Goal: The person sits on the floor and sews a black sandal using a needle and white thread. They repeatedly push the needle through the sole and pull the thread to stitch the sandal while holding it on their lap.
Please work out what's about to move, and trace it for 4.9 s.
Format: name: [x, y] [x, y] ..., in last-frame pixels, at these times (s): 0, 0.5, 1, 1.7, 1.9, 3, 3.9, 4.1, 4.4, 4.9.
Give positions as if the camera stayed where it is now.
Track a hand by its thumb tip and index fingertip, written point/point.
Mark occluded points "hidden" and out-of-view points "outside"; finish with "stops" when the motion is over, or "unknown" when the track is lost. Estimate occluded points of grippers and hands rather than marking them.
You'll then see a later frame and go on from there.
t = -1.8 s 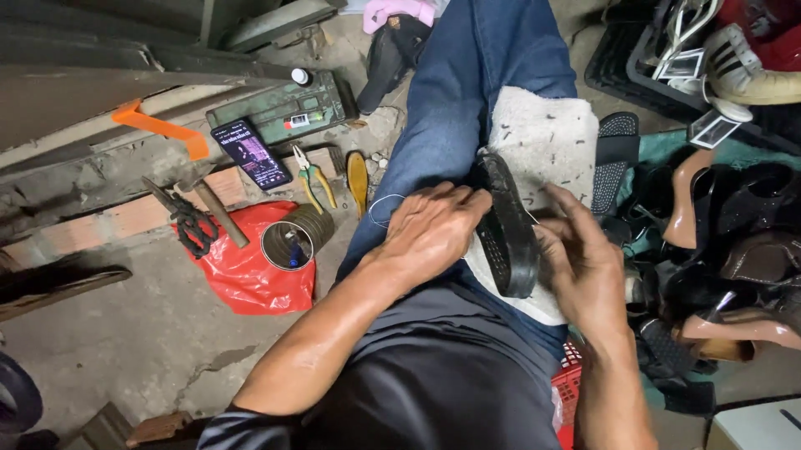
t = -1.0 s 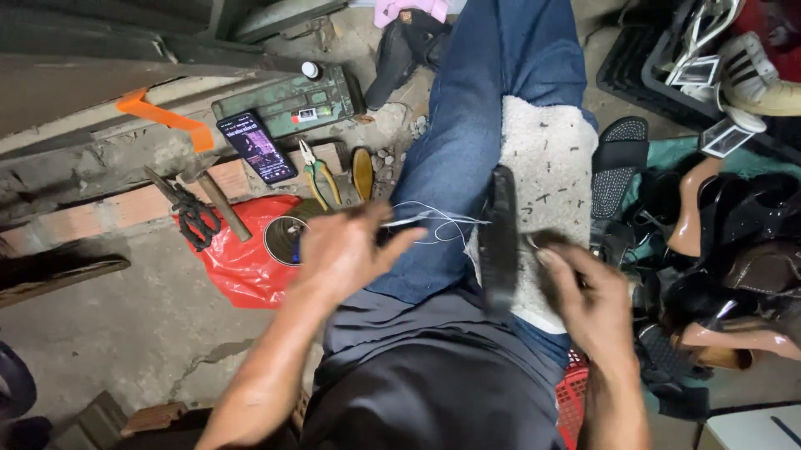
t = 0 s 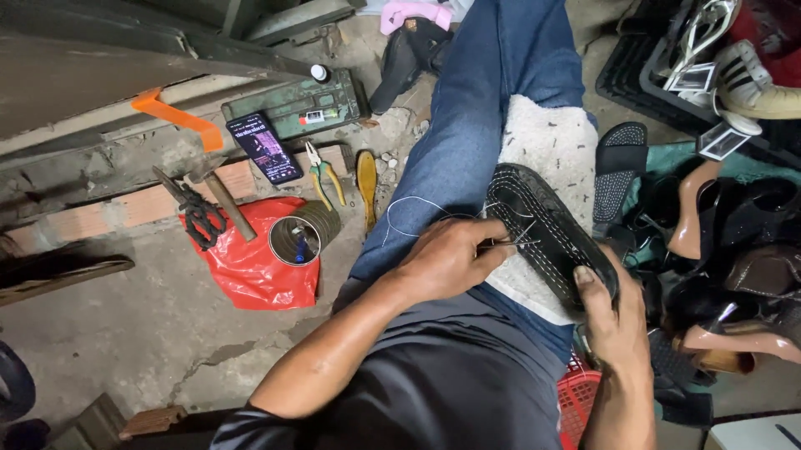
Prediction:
sewing needle awl: [518, 243] [526, 266] [549, 237] [529, 237] [535, 247] [514, 233] [530, 286] [545, 285] [554, 280] [538, 235]
white thread: [416, 212] [427, 217] [416, 214] [407, 212] [410, 211] [412, 224] [421, 230] [427, 228] [429, 226] [414, 222]
left hand: [510, 248]/[505, 242] [528, 272]/[530, 267] [532, 243]/[518, 238] [498, 234]/[505, 227] [514, 254]/[512, 253] [496, 267]/[491, 249] [508, 272]/[505, 276] [517, 271]/[536, 253] [532, 264]/[542, 254] [514, 258]/[535, 233]
right hand: [585, 271]/[569, 263] [578, 270]/[570, 273] [582, 265]/[577, 285] [582, 272]/[580, 296] [584, 273]/[582, 298] [572, 277]/[576, 307] [598, 322]/[597, 255] [575, 314]/[559, 270] [579, 302]/[575, 287] [581, 264]/[577, 279]

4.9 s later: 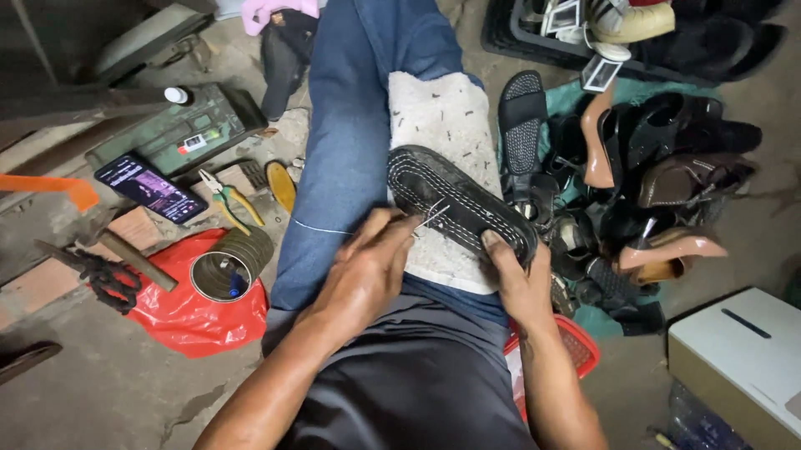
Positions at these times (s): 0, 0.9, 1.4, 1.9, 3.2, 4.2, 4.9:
black sandal with white stitching: [461, 204] [464, 204] [464, 203] [466, 209] [429, 233] [424, 237] [393, 243]
sewing needle awl: [432, 216] [436, 218] [436, 215] [438, 213] hidden hidden [307, 239]
white thread: [325, 230] [325, 230] [325, 230] [325, 230] [325, 230] [316, 224] [362, 230]
left hand: [415, 246]/[430, 215] [405, 253]/[431, 225] [409, 247]/[434, 220] [408, 246]/[442, 216] [392, 241]/[400, 238] [395, 236]/[392, 241] [335, 259]/[286, 246]
right hand: [483, 233]/[485, 247] [488, 230]/[482, 264] [491, 230]/[485, 263] [484, 236]/[484, 264] [486, 232]/[490, 205] [446, 232]/[438, 215] [452, 251]/[441, 232]

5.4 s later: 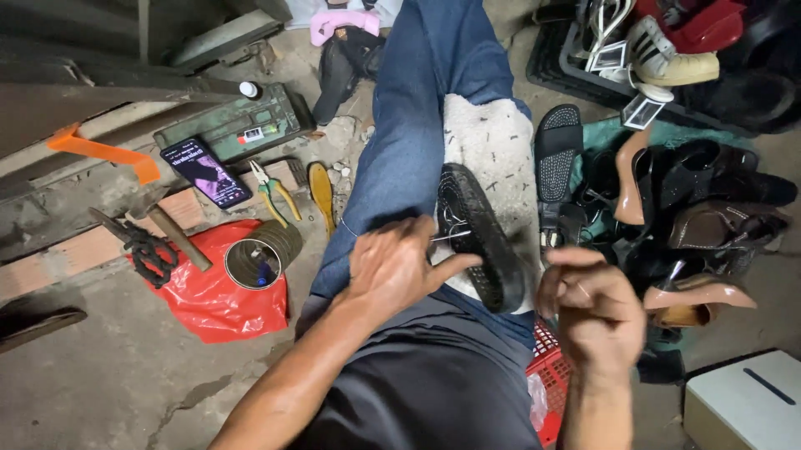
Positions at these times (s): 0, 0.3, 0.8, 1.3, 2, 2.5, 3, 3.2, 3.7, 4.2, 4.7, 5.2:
black sandal with white stitching: [478, 238] [494, 233] [495, 229] [496, 231] [486, 235] [481, 234] [476, 237] [483, 234] [491, 231] [483, 234] stops
sewing needle awl: [451, 236] [452, 235] [486, 262] [481, 232] [225, 249] [483, 271] [477, 283] [479, 284] [491, 277] [473, 281] [469, 280] [478, 280]
white thread: [350, 229] [351, 231] [382, 238] [363, 236] [358, 243] [369, 236] [373, 238] [378, 238] [376, 238] [380, 236] [375, 234] [373, 235]
left hand: [476, 262]/[424, 240] [451, 244]/[443, 239] [472, 261]/[464, 260] [465, 232]/[466, 223] [235, 259]/[227, 269] [456, 259]/[457, 259] [450, 270]/[467, 241] [462, 264]/[463, 270] [471, 259]/[489, 242] [457, 264]/[476, 237] stops
right hand: [568, 318]/[572, 292] [517, 268]/[527, 223] [519, 259]/[512, 228] [517, 259]/[509, 234] [502, 268]/[500, 250] [503, 287]/[493, 264] [602, 255]/[592, 259] [582, 295]/[568, 254] [523, 288]/[524, 289] [491, 253]/[503, 214] [598, 276]/[576, 284] [500, 294]/[508, 283]

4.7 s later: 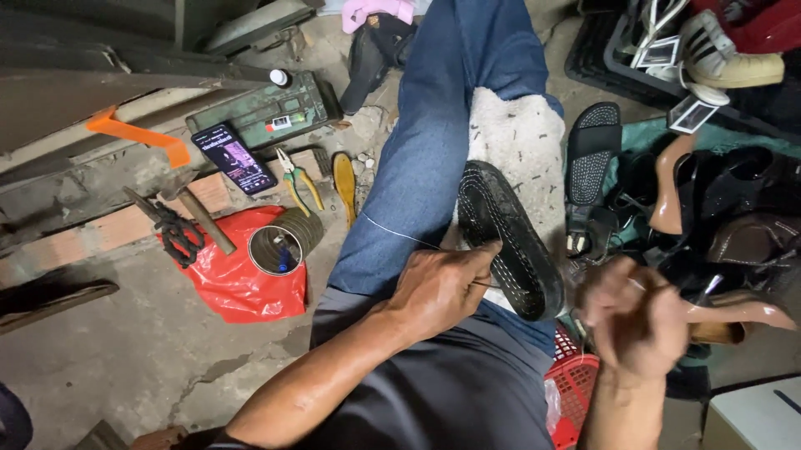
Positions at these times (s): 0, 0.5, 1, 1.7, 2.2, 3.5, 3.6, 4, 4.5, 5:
black sandal with white stitching: [509, 240] [511, 240] [515, 237] [514, 232] [514, 222] [524, 228] [526, 227] [529, 227] [534, 222] [537, 221]
sewing needle awl: [493, 286] [503, 288] [510, 280] [516, 274] [451, 274] [501, 231] [503, 235] [487, 242] [499, 239] [526, 224]
white thread: [400, 234] [397, 233] [393, 231] [398, 223] [487, 224] [416, 232] stops
left hand: [482, 275]/[502, 245] [483, 271]/[507, 243] [487, 268]/[508, 243] [492, 263]/[505, 247] [426, 273]/[438, 264] [473, 260]/[493, 238] [473, 261]/[495, 241] [466, 261]/[483, 240] [465, 263]/[490, 246] [488, 253]/[514, 237]
right hand: [634, 294]/[609, 301] [525, 303]/[533, 291] [553, 285]/[555, 309] [559, 278]/[556, 301] [563, 271]/[558, 296] [546, 267]/[552, 284] [549, 266]/[553, 283] [560, 263]/[562, 278] [565, 257]/[547, 272] [574, 251]/[554, 268]

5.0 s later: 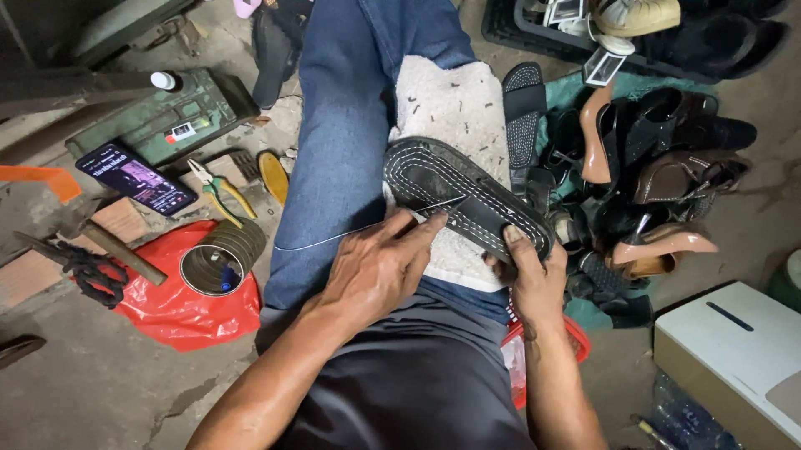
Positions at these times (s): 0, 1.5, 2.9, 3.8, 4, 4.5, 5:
black sandal with white stitching: [467, 200] [434, 231] [415, 222] [420, 231] [447, 225] [461, 217] [456, 220]
sewing needle awl: [452, 209] hidden [433, 211] [387, 242] [423, 233] [449, 261] [462, 266]
white thread: [350, 233] hidden [432, 215] [393, 243] [303, 253] [338, 243] [341, 244]
left hand: [419, 245]/[442, 224] [395, 238]/[423, 219] [387, 216]/[380, 233] [406, 274]/[364, 256] [449, 266]/[404, 250] [436, 255]/[437, 252] [447, 251]/[433, 264]
right hand: [505, 225]/[490, 244] [435, 313]/[465, 241] [446, 231]/[444, 192] [514, 278]/[492, 274] [565, 296]/[552, 288] [496, 260]/[489, 210] [481, 267]/[472, 225]

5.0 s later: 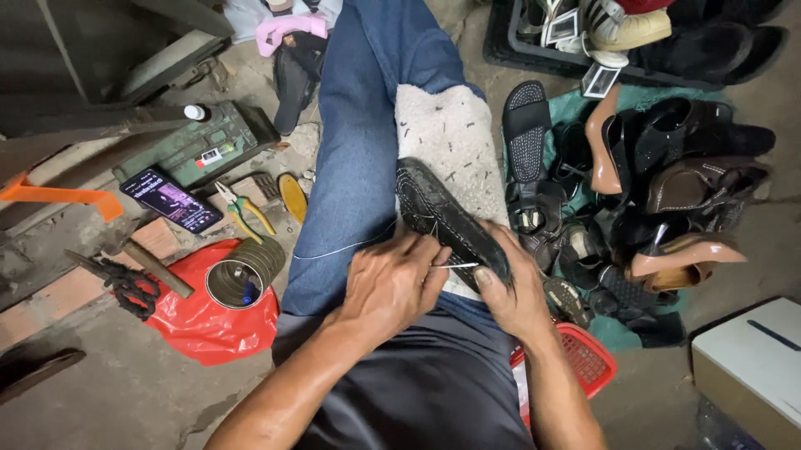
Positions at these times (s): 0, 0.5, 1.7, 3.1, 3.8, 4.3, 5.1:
black sandal with white stitching: [452, 224] [453, 220] [455, 222] [450, 227] [464, 207] [465, 206] [442, 231]
sewing needle awl: [457, 266] [441, 228] [437, 233] [465, 283] [444, 217] [446, 213] [428, 223]
white thread: [344, 249] [319, 254] [340, 234] [345, 237] [341, 232] [341, 232] hidden
left hand: [442, 252]/[430, 265] [419, 223]/[422, 221] [430, 272]/[427, 267] [439, 268]/[450, 236] [416, 255]/[435, 235] [410, 249]/[441, 225] [390, 251]/[426, 228]
right hand: [475, 267]/[469, 229] [484, 266]/[485, 270] [489, 264]/[491, 276] [496, 278]/[492, 275] [484, 228]/[480, 251] [482, 230]/[478, 253] [451, 273]/[462, 244]

